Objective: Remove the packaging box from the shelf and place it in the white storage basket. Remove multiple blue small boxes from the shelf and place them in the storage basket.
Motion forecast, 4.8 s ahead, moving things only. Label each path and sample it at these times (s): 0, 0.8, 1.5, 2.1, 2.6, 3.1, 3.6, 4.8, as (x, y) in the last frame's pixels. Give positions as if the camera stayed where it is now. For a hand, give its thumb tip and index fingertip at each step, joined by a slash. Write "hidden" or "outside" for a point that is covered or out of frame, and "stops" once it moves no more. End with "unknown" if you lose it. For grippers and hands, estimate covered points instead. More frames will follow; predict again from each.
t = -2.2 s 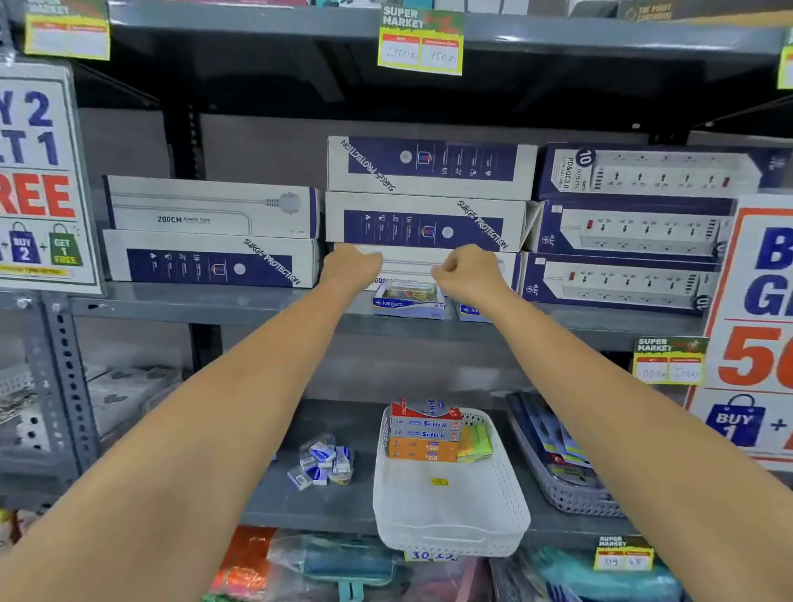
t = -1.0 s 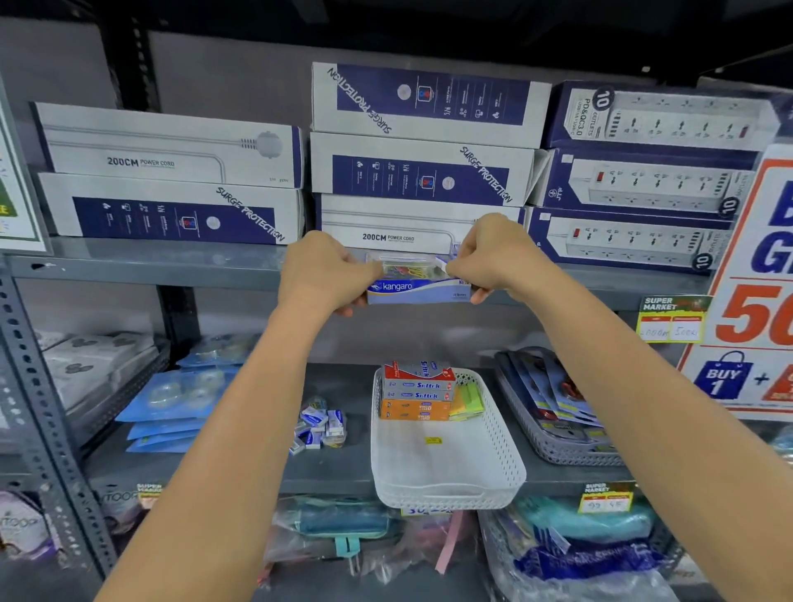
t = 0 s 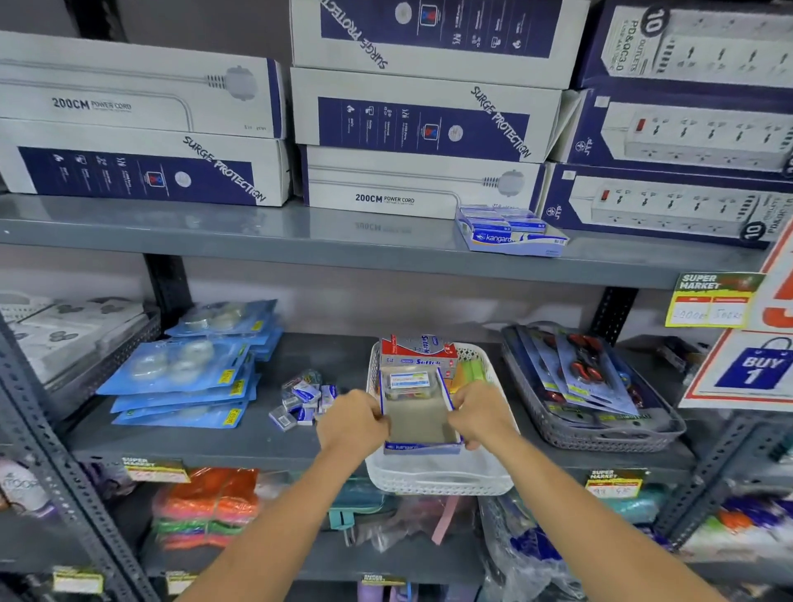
shallow blue cardboard tray with clip case: (418, 410) (407, 440) stops
blue Kangaro carton of staple boxes: (511, 232) (511, 232) (511, 232) (511, 232) (520, 228) (529, 246) (545, 295) (480, 417)
left hand: (385, 416)/(380, 423) (359, 432)/(366, 425) (420, 385)/(409, 375) (458, 207)/(457, 222) (461, 217)/(463, 224) (466, 230)/(467, 232) (481, 264)/(474, 293) (448, 415)/(450, 405)
right hand: (467, 420)/(461, 421) (445, 453)/(445, 445) (458, 370)/(475, 384) (568, 195)/(580, 226) (549, 223)/(556, 231) (574, 236)/(578, 247) (608, 273)/(608, 304) (527, 414)/(509, 417)

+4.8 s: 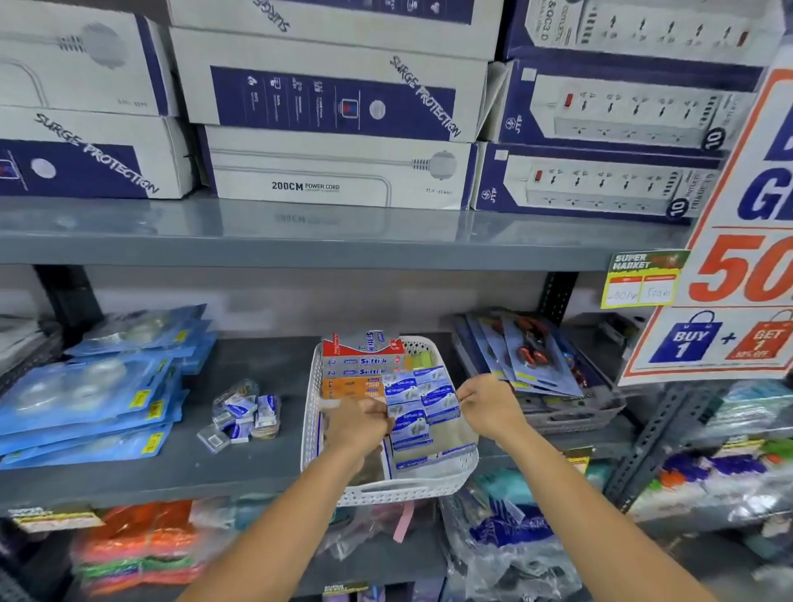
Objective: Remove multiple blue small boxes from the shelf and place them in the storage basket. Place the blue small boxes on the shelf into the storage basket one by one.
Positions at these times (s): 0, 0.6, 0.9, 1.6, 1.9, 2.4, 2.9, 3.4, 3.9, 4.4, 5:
blue Kangaro carton of staple boxes: (425, 418) (422, 438) (417, 442) (419, 439) (404, 432) stops
small blue staple box: (239, 407) (239, 407) (239, 407) (239, 407) (239, 405) (239, 403) (232, 416) (234, 414) (285, 396) (424, 427) (440, 456)
left hand: (392, 419)/(394, 408) (389, 449)/(396, 445) (381, 452)/(384, 444) (375, 427)/(377, 428) (265, 395)/(248, 397) (229, 467)/(176, 423) (228, 479)/(186, 423) (231, 481)/(187, 424) (262, 493)/(210, 435) (317, 483)/(280, 423) (318, 483)/(282, 420)
right hand: (473, 409)/(456, 414) (459, 424)/(456, 416) (461, 427)/(451, 419) (432, 406)/(437, 410) (336, 375)/(347, 381) (230, 401)/(254, 400) (218, 412)/(241, 397) (236, 420)/(236, 405) (279, 410)/(275, 391) (420, 444)/(415, 420) (450, 458)/(446, 440)

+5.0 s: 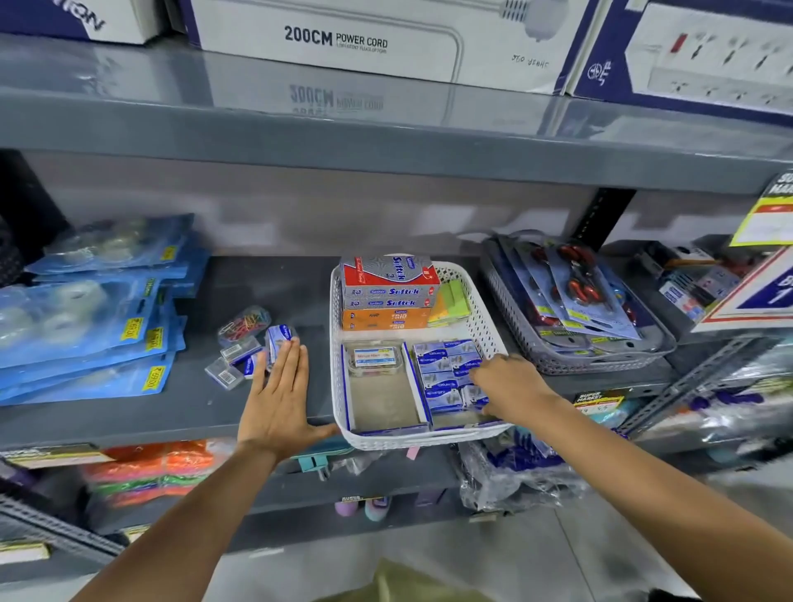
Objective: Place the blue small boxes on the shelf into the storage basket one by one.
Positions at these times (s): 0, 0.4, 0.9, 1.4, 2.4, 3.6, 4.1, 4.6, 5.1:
pair of small blue staple boxes: (279, 338) (279, 338) (279, 338) (279, 338) (279, 349) (239, 351) (240, 351) (267, 330) (420, 370)
left hand: (347, 422)/(301, 353) (346, 421)/(301, 352) (346, 422)/(300, 352) (348, 420)/(303, 349) (266, 421)/(185, 360) (264, 421)/(189, 357) (263, 423)/(191, 360) (266, 424)/(195, 367) (351, 442)/(298, 358)
right hand: (491, 399)/(486, 380) (475, 406)/(477, 387) (480, 410)/(486, 392) (478, 403)/(461, 357) (259, 336)/(284, 324) (245, 357)/(233, 343) (253, 363)/(237, 343) (276, 345)/(263, 323) (423, 388)/(411, 361)

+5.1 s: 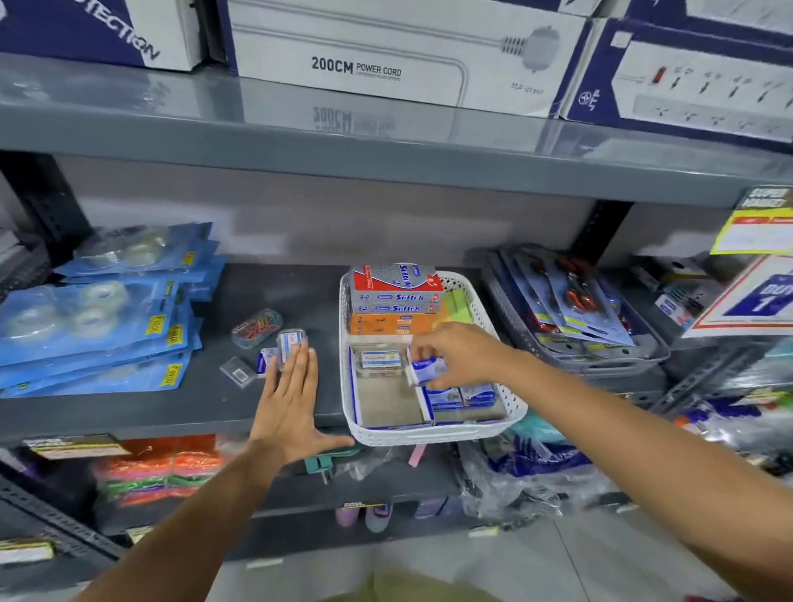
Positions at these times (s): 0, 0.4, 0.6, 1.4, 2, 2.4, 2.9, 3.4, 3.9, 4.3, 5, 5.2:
pair of small blue staple boxes: (425, 371) (460, 402) (460, 404) (461, 409) (458, 407) (471, 408) (461, 410) (455, 406) (463, 407) (464, 406) (454, 412) (452, 411)
right hand: (429, 386)/(417, 361) (468, 415)/(450, 388) (467, 415)/(447, 388) (463, 421)/(452, 381) (450, 396)/(471, 399) (476, 393)/(480, 399) (460, 394)/(477, 412) (447, 401)/(467, 399) (456, 404)/(469, 402) (467, 397)/(475, 403) (472, 402)/(467, 410) (462, 403)/(466, 404)

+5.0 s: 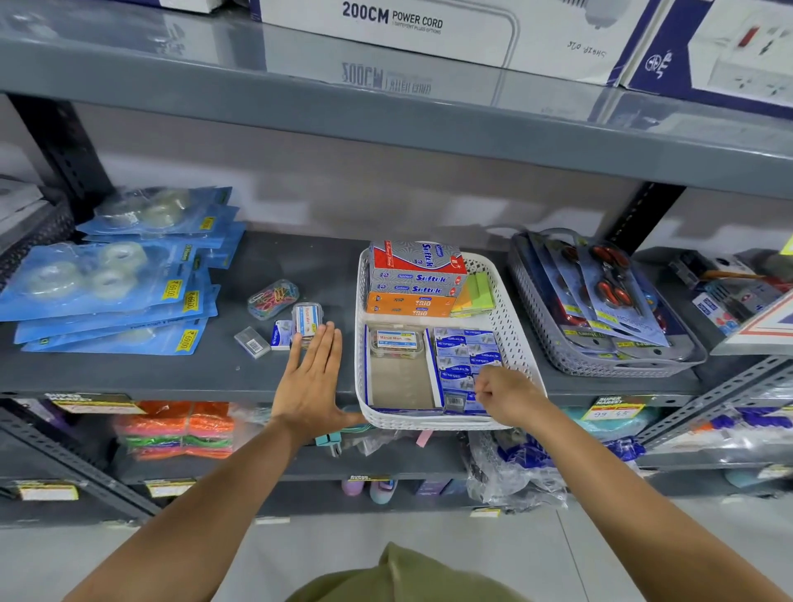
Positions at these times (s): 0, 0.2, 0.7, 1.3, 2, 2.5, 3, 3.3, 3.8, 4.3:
pair of small blue staple boxes: (269, 338) (269, 338) (269, 338) (269, 338) (270, 338) (261, 334) (239, 332) (238, 336) (254, 329) (394, 322)
left hand: (377, 408)/(335, 330) (375, 409)/(334, 328) (376, 407)/(334, 326) (350, 416)/(307, 333) (274, 395)/(213, 328) (274, 396)/(215, 328) (275, 395)/(216, 328) (273, 396)/(216, 329) (278, 397)/(215, 334) (370, 404)/(344, 326)
right hand: (488, 392)/(482, 399) (477, 392)/(482, 394) (456, 398)/(476, 394) (404, 331)/(425, 335) (290, 338)/(259, 334) (276, 333)/(273, 321) (238, 345)/(253, 331) (239, 351)/(253, 335) (255, 344)/(277, 331) (395, 334)/(412, 331)

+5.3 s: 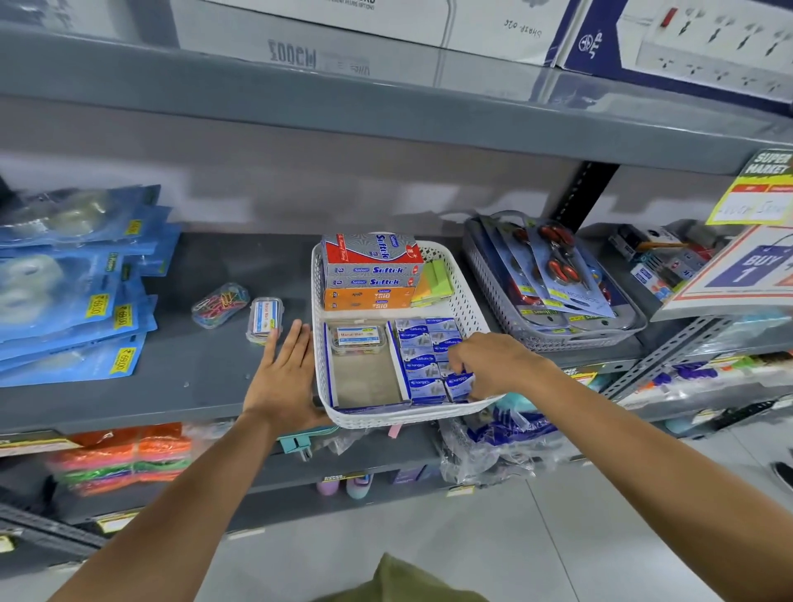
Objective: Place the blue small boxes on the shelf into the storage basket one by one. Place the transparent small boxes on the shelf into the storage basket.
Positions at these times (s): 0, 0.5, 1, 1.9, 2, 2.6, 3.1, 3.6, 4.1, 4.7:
transparent case of paper clips: (265, 319) (265, 319) (265, 319) (256, 320) (256, 317) (250, 319) (306, 316) (369, 350) (368, 364) (362, 363)
left hand: (351, 407)/(322, 331) (350, 407)/(321, 330) (351, 407)/(320, 329) (252, 410)/(173, 339) (253, 409)/(172, 338) (253, 410)/(175, 338) (298, 416)/(242, 335) (306, 413)/(251, 336) (305, 412)/(252, 336) (289, 411)/(227, 332)
right hand: (477, 387)/(457, 368) (458, 393)/(454, 378) (462, 390)/(458, 379) (230, 326)/(263, 304) (228, 323)/(264, 303) (242, 317)/(268, 329) (317, 296)/(297, 323) (394, 371)/(372, 339) (389, 379)/(380, 359) (362, 355)/(363, 346)

